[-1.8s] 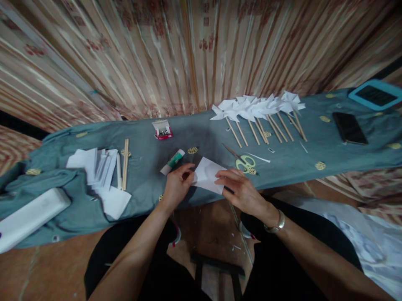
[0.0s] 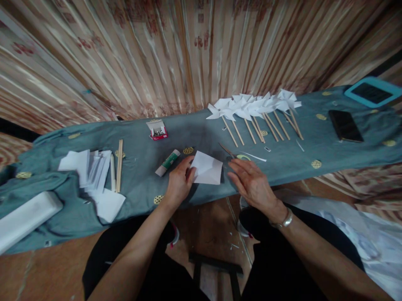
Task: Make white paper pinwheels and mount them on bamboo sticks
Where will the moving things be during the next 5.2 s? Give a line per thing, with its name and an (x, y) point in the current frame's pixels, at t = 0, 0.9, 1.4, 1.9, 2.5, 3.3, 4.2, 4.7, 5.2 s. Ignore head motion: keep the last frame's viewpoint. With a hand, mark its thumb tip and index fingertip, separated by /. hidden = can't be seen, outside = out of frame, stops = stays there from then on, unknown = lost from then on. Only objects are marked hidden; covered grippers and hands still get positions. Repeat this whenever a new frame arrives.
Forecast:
creased white paper square: (206, 168) (191, 136) (185, 133) (193, 136) (194, 137) (196, 138) (199, 141) stops
green-handled scissors: (236, 157) (229, 153) (217, 171) stops
left hand: (194, 169)/(194, 158) (185, 143)/(178, 132) (177, 139)/(170, 128) (184, 142)/(177, 130) (185, 142)/(177, 131) (188, 144)/(181, 132) (190, 146)/(183, 134) stops
right hand: (229, 176)/(226, 166) (230, 158)/(226, 155) (220, 179)/(210, 174) (217, 180)/(207, 175) stops

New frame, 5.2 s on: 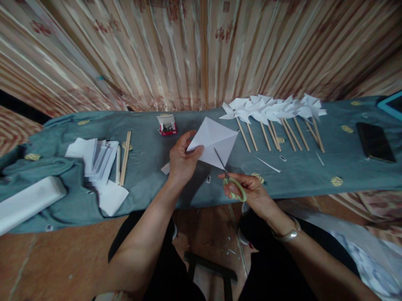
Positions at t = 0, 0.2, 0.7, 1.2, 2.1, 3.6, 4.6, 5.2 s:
creased white paper square: (213, 142) (213, 142) (213, 142) (213, 143) (214, 155) (226, 151) (207, 135) (210, 136)
green-handled scissors: (227, 176) (227, 176) (227, 176) (227, 177) (261, 156) (254, 156) (233, 194) (233, 193)
left hand: (203, 147)/(197, 133) (204, 147)/(197, 133) (204, 148)/(197, 133) (204, 147)/(197, 133) (205, 157)/(198, 139) (235, 161)/(224, 154) (212, 144)/(205, 143) (217, 146)/(209, 145)
right hand: (227, 186)/(219, 180) (226, 186)/(218, 180) (227, 186)/(220, 180) (227, 187)/(221, 180) (252, 163)/(249, 154) (239, 164)/(239, 156) (231, 211)/(219, 198) (231, 208)/(220, 196)

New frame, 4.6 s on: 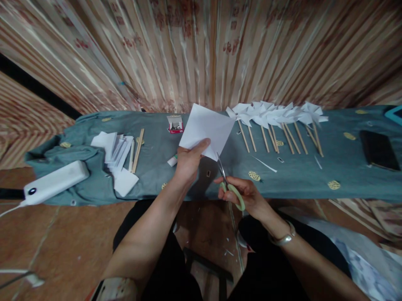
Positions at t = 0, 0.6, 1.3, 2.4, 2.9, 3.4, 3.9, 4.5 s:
creased white paper square: (207, 131) (210, 132) (211, 133) (211, 133) (212, 134) (214, 134) (214, 136) (217, 139)
left hand: (211, 139)/(206, 138) (215, 141)/(209, 140) (215, 141)/(210, 138) (217, 141)/(210, 140) (218, 143)/(211, 140) (218, 143)/(211, 142) (218, 146)/(211, 148) (220, 150)/(214, 150)

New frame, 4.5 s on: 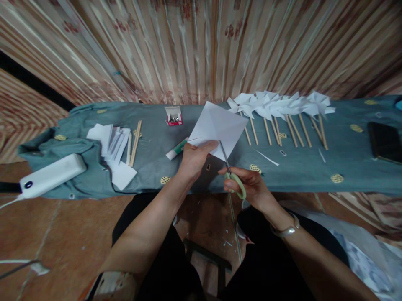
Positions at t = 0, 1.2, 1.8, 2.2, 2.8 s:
creased white paper square: (217, 130) (219, 133) (219, 134) (219, 133) (209, 126)

